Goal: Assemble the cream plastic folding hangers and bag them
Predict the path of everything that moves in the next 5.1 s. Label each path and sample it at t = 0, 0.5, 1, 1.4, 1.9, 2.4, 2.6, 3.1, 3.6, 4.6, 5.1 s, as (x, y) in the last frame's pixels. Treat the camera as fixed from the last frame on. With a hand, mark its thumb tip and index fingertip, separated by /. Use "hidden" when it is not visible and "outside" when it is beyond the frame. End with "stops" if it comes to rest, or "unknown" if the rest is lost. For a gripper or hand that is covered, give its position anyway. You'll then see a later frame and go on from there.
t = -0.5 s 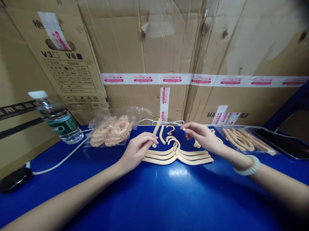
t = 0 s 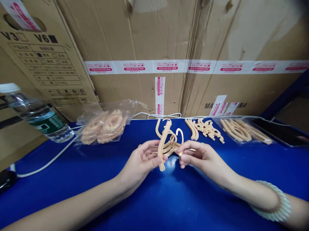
cream plastic hanger arm: (163, 143) (151, 162) (153, 165) (153, 168) (153, 166) (155, 154) (154, 156) (152, 154) (150, 155) (149, 154) (153, 157)
cream plastic hanger hook: (181, 138) (182, 144) (183, 146) (183, 148) (185, 149) (179, 150) (168, 154) (167, 149) (172, 148) hidden hidden
cream plastic hanger arm: (195, 129) (195, 129) (195, 129) (195, 129) (195, 129) (195, 129) (195, 129) (193, 126) (190, 128) (185, 144) (185, 150)
left hand: (167, 159)/(163, 145) (170, 167)/(160, 167) (169, 168)/(162, 171) (169, 170)/(164, 175) (170, 173)/(164, 175) (174, 172)/(167, 161) (174, 175)/(167, 166) (175, 168)/(170, 165) (173, 170)/(171, 166) (174, 170)/(168, 164) (175, 175)/(169, 169)
right hand: (179, 157)/(178, 154) (179, 163)/(177, 146) (178, 160)/(177, 163) (177, 164)/(178, 165) (175, 163)/(178, 166) (171, 171)/(173, 171) (178, 152)/(175, 151) (192, 137)/(189, 138) (200, 121)/(196, 123) (180, 162)/(175, 154) (177, 167)/(176, 165)

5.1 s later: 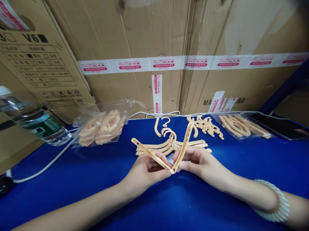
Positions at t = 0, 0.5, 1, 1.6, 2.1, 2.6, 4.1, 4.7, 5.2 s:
cream plastic hanger arm: (152, 156) (151, 156) (147, 155) (148, 139) (154, 160) stops
cream plastic hanger hook: hidden (166, 156) (178, 143) (171, 122) (172, 138) (172, 135) (171, 132) stops
cream plastic hanger arm: (184, 148) (187, 150) (185, 148) (188, 141) (192, 158) (191, 154) (192, 152) stops
left hand: (175, 173)/(169, 168) (174, 173)/(169, 168) (172, 168)/(163, 163) (146, 138)/(142, 136) (150, 160)/(144, 159) (150, 156)/(148, 159) (146, 148)/(148, 149) (152, 132)/(159, 133) (154, 132)/(159, 134)
right hand: (176, 166)/(176, 163) (176, 169)/(176, 167) (174, 170)/(175, 161) (197, 141)/(195, 140) (204, 157)/(206, 158) (201, 151)/(204, 154) (203, 130)/(208, 135) (168, 119)/(165, 121) (165, 122)/(165, 119)

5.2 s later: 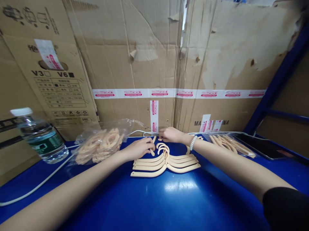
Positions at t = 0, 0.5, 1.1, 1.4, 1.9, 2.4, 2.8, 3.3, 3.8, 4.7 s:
cream plastic hanger arm: (153, 145) (152, 145) (162, 180) (154, 184) (147, 185) (148, 194) (151, 199) (150, 197) stops
cream plastic hanger hook: (160, 139) (163, 146) (169, 161) (176, 177) (181, 166) (175, 170) (178, 173) (178, 171) (179, 174) (181, 177)
left hand: (150, 150)/(155, 152) (149, 151)/(154, 150) (169, 194)/(165, 174) (167, 194)/(159, 187) (163, 193)/(155, 190) (165, 194)/(157, 193) (166, 200)/(159, 197) (166, 197)/(159, 196) (166, 198)/(158, 198) (166, 197)/(158, 199)
right hand: (161, 140)/(161, 138) (169, 149)/(170, 150) (181, 170)/(178, 173) (180, 173)/(173, 168) (175, 184)/(174, 167) (173, 187)/(173, 187) (171, 190)/(175, 190) (173, 187)/(176, 187) (172, 188)/(177, 189) (174, 193)/(178, 193)

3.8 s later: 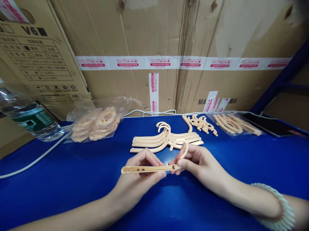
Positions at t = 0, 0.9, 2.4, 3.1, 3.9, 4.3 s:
cream plastic hanger arm: (150, 169) (149, 168) (148, 145) (146, 145) (146, 151) (145, 153)
cream plastic hanger hook: (183, 146) (184, 148) (165, 136) (161, 137) (159, 153) hidden
cream plastic hanger arm: (188, 123) (188, 123) (190, 124) (190, 129) (184, 144) (189, 147)
left hand: (166, 171)/(158, 172) (167, 170)/(158, 172) (167, 157)/(158, 151) (168, 159)/(156, 153) (168, 168)/(162, 162) (168, 172)/(161, 164)
right hand: (174, 161)/(179, 163) (175, 167)/(180, 166) (191, 126)/(186, 126) (201, 124)/(196, 123) (177, 161)/(186, 155) (177, 166)/(177, 159)

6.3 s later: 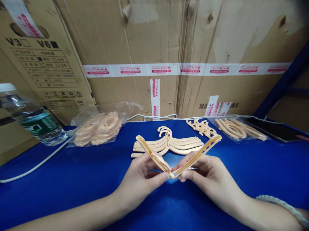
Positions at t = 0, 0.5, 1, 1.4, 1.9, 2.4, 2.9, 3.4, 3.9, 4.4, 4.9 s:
cream plastic hanger arm: (153, 157) (152, 156) (150, 153) (145, 144) (149, 154) (152, 156) (153, 144) (155, 143) (152, 141) (150, 133) (151, 138)
cream plastic hanger hook: (163, 160) (162, 158) (165, 149) (172, 123) (172, 135) (168, 133) (166, 126) (165, 125) (165, 125) (163, 120) (163, 122)
cream plastic hanger arm: (196, 157) (198, 157) (198, 155) (193, 145) (187, 155) (185, 152) (181, 141) (180, 140) (178, 139) (177, 133) (177, 135)
stack of cream folding hangers: (168, 142) (168, 142) (168, 142) (168, 142) (168, 142) (168, 142) (166, 133) (165, 132) (165, 132) (163, 128) (163, 127)
left hand: (172, 174)/(165, 166) (171, 171)/(163, 164) (171, 172)/(161, 163) (153, 145)/(146, 142) (144, 153)/(142, 151) (145, 154)/(140, 159) (142, 146)/(146, 144) (146, 151)/(153, 145) (154, 162)/(157, 148) (152, 160)/(154, 146) (152, 159)/(155, 146)
right hand: (177, 173)/(178, 170) (177, 173)/(177, 169) (175, 174)/(178, 167) (193, 150)/(192, 145) (199, 151)/(201, 151) (196, 150)/(198, 152) (194, 139)/(192, 140) (192, 142)/(187, 142) (190, 147)/(183, 142) (187, 149)/(182, 139) (186, 151)/(180, 141)

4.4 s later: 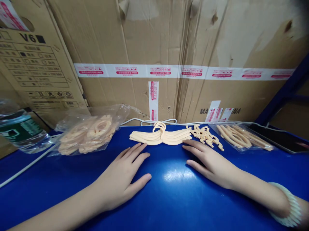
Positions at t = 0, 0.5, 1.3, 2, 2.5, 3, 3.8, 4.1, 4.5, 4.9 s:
cream plastic hanger arm: (147, 142) (148, 147) (148, 147) (148, 147) (148, 147) (147, 148) (146, 158) (144, 155) (143, 154) (142, 152)
cream plastic hanger hook: (162, 127) (161, 128) (161, 128) (161, 128) (161, 128) (161, 128) (168, 130) (163, 127) (164, 138) (158, 138)
cream plastic hanger arm: (176, 142) (177, 144) (177, 144) (177, 144) (177, 144) (177, 144) (183, 164) (179, 161) (176, 155) (176, 151)
small cream plastic hanger clip: hidden hidden hidden hidden hidden (200, 134) (195, 138) (196, 136) (204, 138) (200, 140)
left hand: (148, 174)/(151, 156) (147, 173)/(151, 157) (145, 168)/(150, 152) (145, 169)/(150, 152) (145, 169)/(149, 153) (144, 169)/(149, 153) (136, 157)/(142, 162) (135, 154)/(146, 153) (134, 153)/(144, 155) (133, 152)/(142, 153)
right hand: (188, 161)/(181, 148) (187, 164)/(180, 151) (187, 166)/(178, 153) (189, 162)/(181, 150) (202, 143)/(196, 142) (203, 142)/(194, 137) (208, 134)/(206, 133) (201, 144)/(197, 136) (197, 146)/(197, 144) (196, 146)/(192, 148)

